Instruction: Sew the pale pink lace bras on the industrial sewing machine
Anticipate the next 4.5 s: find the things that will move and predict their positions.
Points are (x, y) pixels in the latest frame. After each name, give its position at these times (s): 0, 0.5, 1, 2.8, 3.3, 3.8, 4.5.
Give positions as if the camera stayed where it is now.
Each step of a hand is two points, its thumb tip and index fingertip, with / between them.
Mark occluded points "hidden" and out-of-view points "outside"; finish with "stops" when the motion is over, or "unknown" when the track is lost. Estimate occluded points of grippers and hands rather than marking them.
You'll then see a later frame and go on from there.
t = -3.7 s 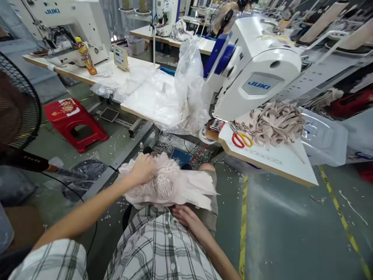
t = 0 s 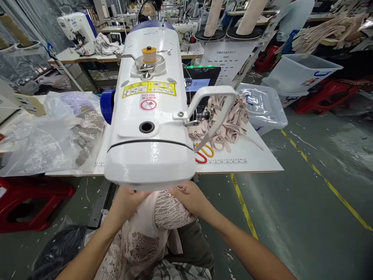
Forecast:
pale pink lace bra: (160, 212) (161, 214) (156, 213) (157, 211) (158, 214) (157, 212) (173, 200)
left hand: (151, 187)/(148, 193) (141, 187)/(141, 188) (145, 183)/(136, 190) (136, 172)/(133, 184) (124, 167)/(118, 184) (129, 175)/(129, 185) unknown
right hand: (169, 186)/(179, 197) (167, 180)/(172, 189) (174, 219)/(163, 207) (165, 185)/(175, 189) (168, 183)/(174, 186) (177, 191)/(165, 181) (201, 178)/(198, 180)

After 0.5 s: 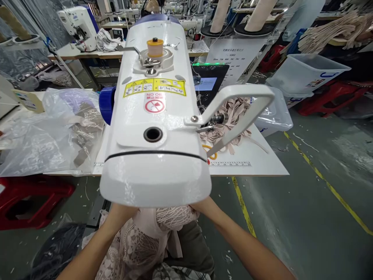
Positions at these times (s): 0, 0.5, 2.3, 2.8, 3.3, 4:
pale pink lace bra: (162, 219) (157, 218) (158, 217) (159, 220) (157, 217) (174, 204)
left hand: (142, 190)/(141, 191) (145, 187)/(136, 194) (136, 176)/(133, 187) (124, 170)/(118, 187) (129, 178)/(128, 188) unknown
right hand: (169, 184)/(174, 193) (175, 224)/(164, 210) (167, 189)/(177, 194) (170, 187)/(176, 190) (179, 195)/(166, 183) (204, 182)/(201, 183)

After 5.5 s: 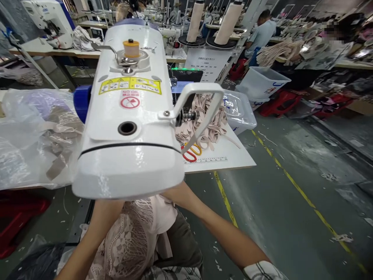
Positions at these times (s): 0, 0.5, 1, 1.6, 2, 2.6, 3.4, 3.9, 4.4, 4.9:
stack of pale pink lace bras: (114, 257) (114, 257) (114, 257) outside (109, 267) stops
pale pink lace bra: (146, 222) (154, 213) (160, 210) (159, 216) (170, 218) (170, 218) hidden hidden hidden hidden
pale pink lace bra: hidden hidden hidden hidden hidden (172, 252) (149, 218) (146, 221) (154, 217) (169, 222)
right hand: (152, 188)/(160, 194) (160, 187)/(168, 194) (189, 189)/(194, 198) (160, 208)/(158, 197) (154, 213)/(150, 204) (187, 279)/(172, 232) (153, 188)/(159, 195) (161, 205)/(152, 192) (179, 211)/(173, 217) (193, 240)/(196, 248)

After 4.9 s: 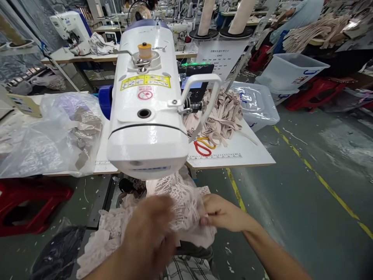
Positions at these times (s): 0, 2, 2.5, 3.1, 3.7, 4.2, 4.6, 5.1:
pale pink lace bra: (178, 206) hidden (159, 200) (169, 200) (158, 205) (157, 207) (159, 204) (165, 197)

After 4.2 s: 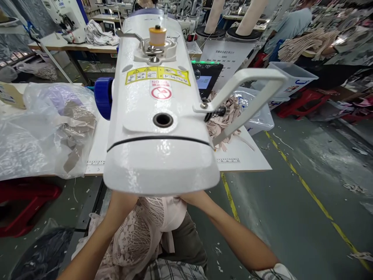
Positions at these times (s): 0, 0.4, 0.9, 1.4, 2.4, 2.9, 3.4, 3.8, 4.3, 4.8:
pale pink lace bra: (154, 216) (156, 211) (163, 204) (176, 191) (171, 211) (171, 211) hidden hidden hidden hidden
pale pink lace bra: hidden hidden hidden hidden outside (173, 267) (156, 216) (156, 214) (151, 214) (162, 211)
left hand: (141, 181)/(136, 191) (133, 192)/(129, 183) unknown
right hand: (162, 184)/(175, 189) (165, 184)/(170, 190) (171, 186)/(174, 192) (205, 187)/(208, 193) outside (179, 256)/(171, 212) (163, 189)/(171, 198) (161, 183)/(166, 186) (172, 211)/(158, 195) (184, 209)/(181, 217)

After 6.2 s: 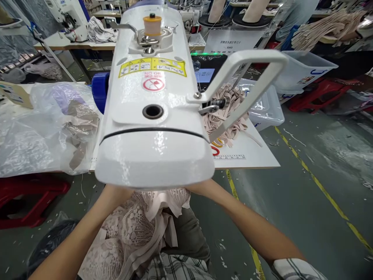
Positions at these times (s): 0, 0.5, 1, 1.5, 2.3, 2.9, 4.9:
pale pink lace bra: (157, 204) (156, 207) (157, 204) (172, 195) (156, 212) (155, 210) (182, 203)
left hand: (144, 176)/(137, 184) (140, 175)/(131, 181) (143, 172)/(137, 179) (133, 178)/(132, 176) (145, 180)/(145, 186) (136, 184)/(134, 180) (176, 220)/(176, 201)
right hand: (165, 180)/(169, 182) (167, 179)/(169, 175) (176, 194)/(168, 184) (202, 174)/(197, 173) (164, 182)/(169, 187) (169, 180)/(177, 188) unknown

